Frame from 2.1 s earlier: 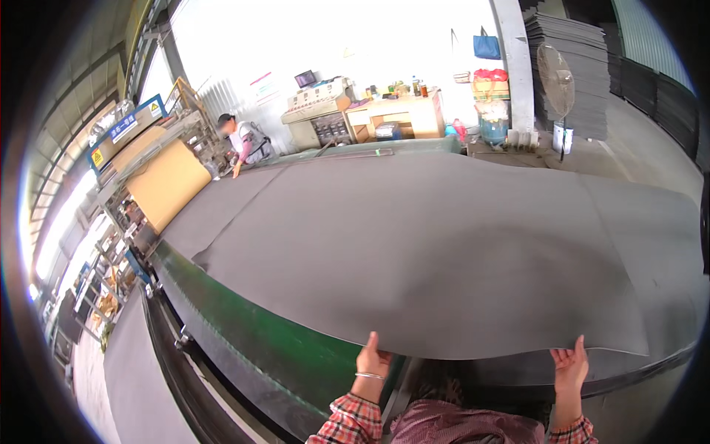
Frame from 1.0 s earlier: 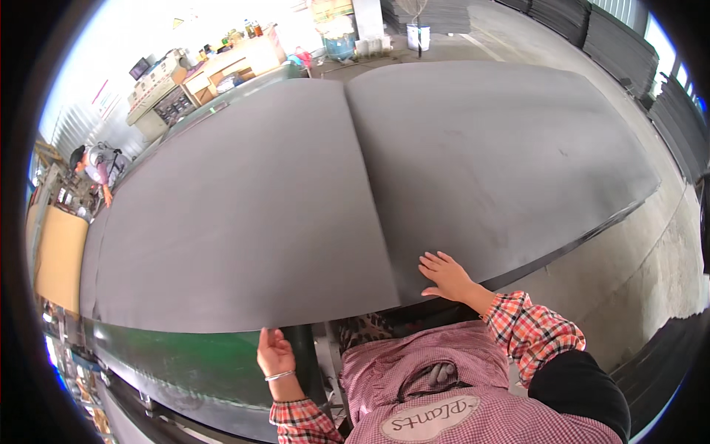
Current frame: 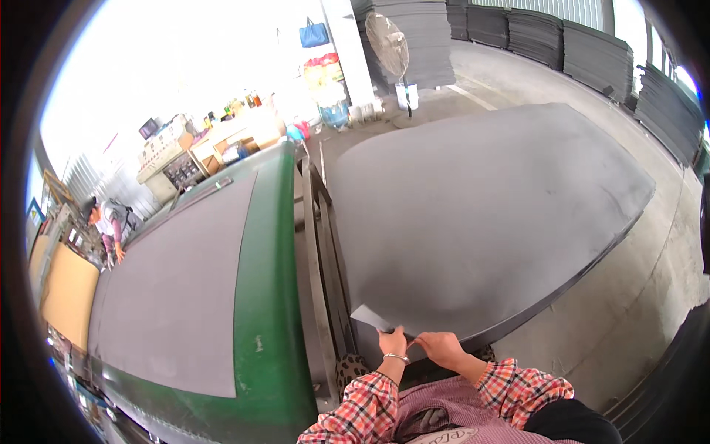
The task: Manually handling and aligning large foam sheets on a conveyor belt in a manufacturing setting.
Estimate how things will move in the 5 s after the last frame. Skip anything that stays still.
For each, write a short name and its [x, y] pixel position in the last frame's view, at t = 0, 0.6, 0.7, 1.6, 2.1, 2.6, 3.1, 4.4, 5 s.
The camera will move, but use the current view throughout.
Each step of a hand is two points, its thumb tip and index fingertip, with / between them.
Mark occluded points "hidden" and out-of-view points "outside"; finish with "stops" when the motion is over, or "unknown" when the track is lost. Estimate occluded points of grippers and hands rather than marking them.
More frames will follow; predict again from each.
large gray foam sheet: [494, 211] [358, 227] [329, 246] [287, 275] [238, 286] [238, 285] [215, 289] [104, 325] [104, 325]
large gray foam sheet: hidden [597, 161] [597, 161] [597, 161] [597, 161] [597, 161] [597, 161] [515, 213] [337, 301]
left hand: [401, 327]/[387, 322] [158, 302]/[154, 298] [166, 341]/[166, 337] [299, 370]/[298, 367] [274, 370]/[273, 366] [278, 366]/[280, 363] [293, 367]/[277, 357] [370, 289]/[354, 267] [218, 374]/[223, 368]
right hand: [422, 342]/[424, 342] [591, 228]/[576, 226] [567, 246]/[554, 244] [495, 282]/[483, 285] [447, 254]/[438, 254] [406, 314]/[400, 311] [397, 355]/[402, 335] [499, 285]/[521, 270] [523, 290]/[510, 285]

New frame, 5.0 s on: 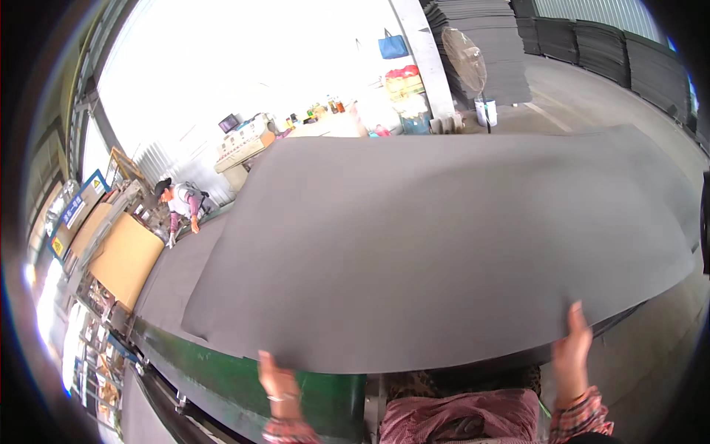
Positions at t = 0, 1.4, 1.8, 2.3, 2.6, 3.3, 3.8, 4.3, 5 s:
large gray foam sheet: [427, 244] [316, 271] [288, 274] [289, 274] [307, 270] [168, 276] stops
large gray foam sheet: [655, 161] [655, 161] [655, 161] [655, 161] [655, 161] [542, 215] [571, 215] [462, 242] [387, 259]
left hand: [266, 352]/[273, 348] [329, 355]/[332, 353] [355, 356]/[358, 351] [311, 366]/[297, 361] [325, 364]/[320, 357] [395, 375]/[394, 361] [452, 318]/[447, 316] [286, 317]/[282, 310] [355, 369]/[356, 363]
right hand: [580, 302]/[568, 297] [512, 299]/[509, 300] [506, 308]/[493, 311] [420, 344]/[419, 340] [443, 380]/[441, 358] [510, 274]/[524, 291] [484, 335]/[487, 330] [657, 267]/[651, 267] [519, 326]/[506, 328]

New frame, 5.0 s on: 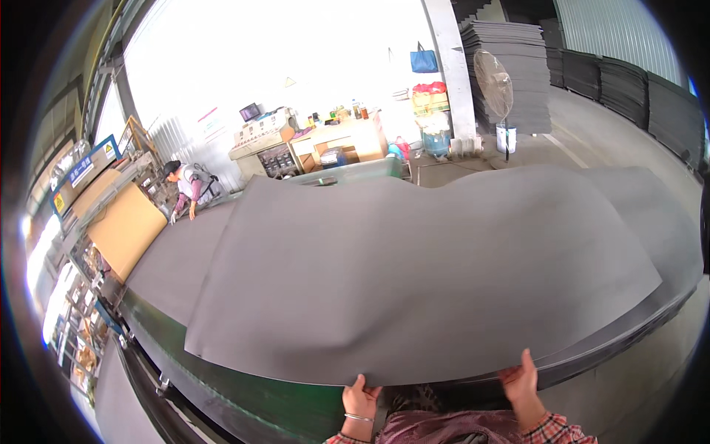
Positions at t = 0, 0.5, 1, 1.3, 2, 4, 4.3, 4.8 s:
large gray foam sheet: [416, 272] [391, 265] [358, 263] [352, 270] [325, 280] [183, 253] stops
large gray foam sheet: [660, 216] [660, 216] [660, 216] [660, 216] [660, 216] [486, 273] [443, 272] [412, 266]
left hand: [362, 376]/[363, 371] [313, 357]/[312, 354] [300, 349]/[307, 348] [364, 359]/[370, 359] [367, 378]/[361, 369] [235, 342]/[240, 337] [385, 380]/[392, 373] [375, 369]/[381, 366]
right hand: [526, 350]/[514, 351] [506, 342]/[501, 341] [503, 325]/[498, 325] [443, 352]/[438, 346] [454, 381]/[456, 365] [592, 337]/[589, 334] [479, 363]/[468, 362] [509, 345]/[502, 344]

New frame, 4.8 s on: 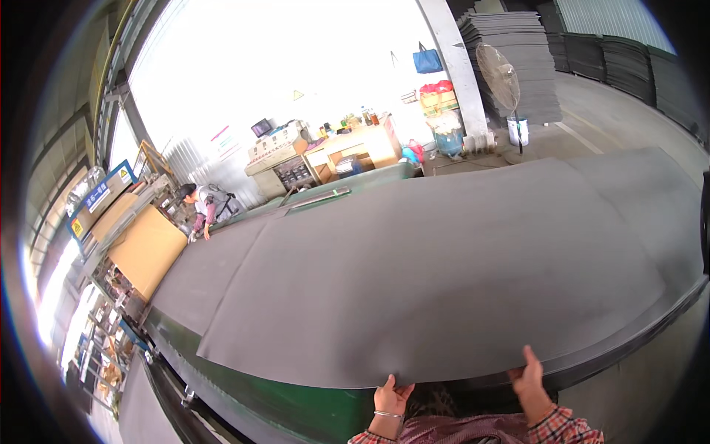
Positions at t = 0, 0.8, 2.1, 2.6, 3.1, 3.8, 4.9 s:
large gray foam sheet: [422, 272] [379, 280] [344, 277] [187, 274] stops
large gray foam sheet: [655, 205] [655, 205] [655, 205] [588, 243] [619, 238] [468, 267] [386, 276]
left hand: [392, 376]/[398, 372] [338, 372]/[345, 368] [332, 373]/[333, 378] [426, 385]/[428, 380] [475, 324]/[474, 311] [264, 361]/[275, 353] [304, 362]/[309, 362]
right hand: [528, 346]/[521, 345] [545, 324]/[543, 324] [496, 384]/[497, 366] [524, 352]/[533, 357] [546, 341]/[550, 339] [621, 308]/[614, 304] [549, 320]/[544, 327]

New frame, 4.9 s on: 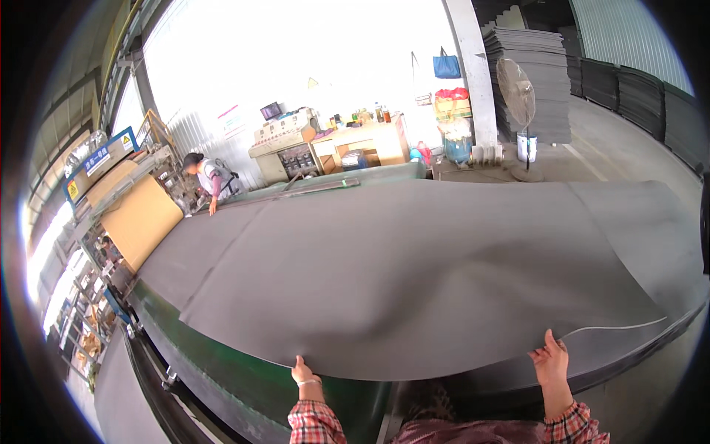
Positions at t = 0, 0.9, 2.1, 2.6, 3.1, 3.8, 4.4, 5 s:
large gray foam sheet: [410, 272] [374, 267] [183, 253] stops
large gray foam sheet: [649, 239] [649, 239] [615, 234] [616, 267] [598, 232] [457, 278] [416, 280] [372, 266]
left hand: [297, 354]/[302, 354] [340, 367]/[344, 365] [393, 391]/[392, 381] [496, 367]/[487, 367] [334, 234]/[341, 234] [401, 371]/[407, 370] [349, 373]/[352, 370] [338, 362]/[348, 361]
right hand: [554, 331]/[548, 337] [568, 350]/[553, 350] [563, 309]/[563, 313] [504, 381]/[506, 382] [653, 324]/[650, 333] [501, 371]/[487, 365] [588, 313]/[582, 314] [510, 301]/[511, 290]

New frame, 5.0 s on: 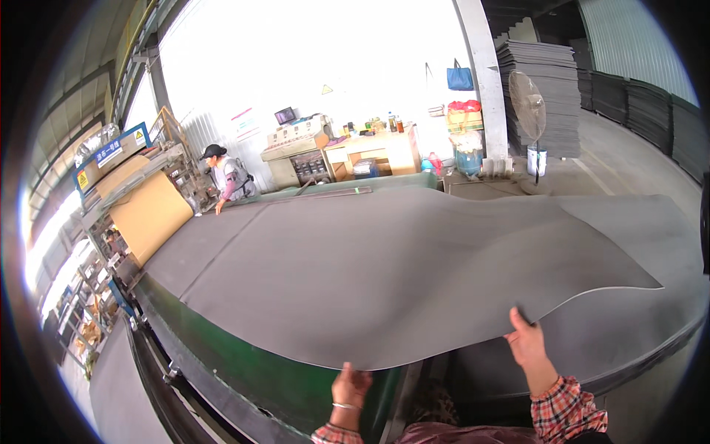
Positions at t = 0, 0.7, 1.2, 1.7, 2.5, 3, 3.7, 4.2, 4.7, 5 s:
large gray foam sheet: [388, 272] [391, 280] [221, 248] stops
large gray foam sheet: [649, 233] [649, 233] [649, 233] [602, 263] [603, 253] [496, 281] [435, 281] [407, 276] [371, 277] [356, 284]
left hand: [348, 365]/[357, 364] [336, 377]/[326, 375] [432, 423]/[434, 415] [446, 416]/[446, 407] [478, 257]/[474, 243] [288, 353]/[298, 348] [385, 358]/[389, 355] [323, 344]/[324, 345] [369, 375]/[372, 376] [328, 367]/[318, 367]
right hand: [517, 309]/[518, 299] [555, 365]/[543, 366] [501, 405]/[500, 381] [561, 326]/[565, 337] [637, 333]/[642, 336] [609, 344]/[623, 335] [587, 349]/[601, 350] [543, 351]/[541, 350] [453, 370]/[449, 368] [513, 365]/[501, 364]

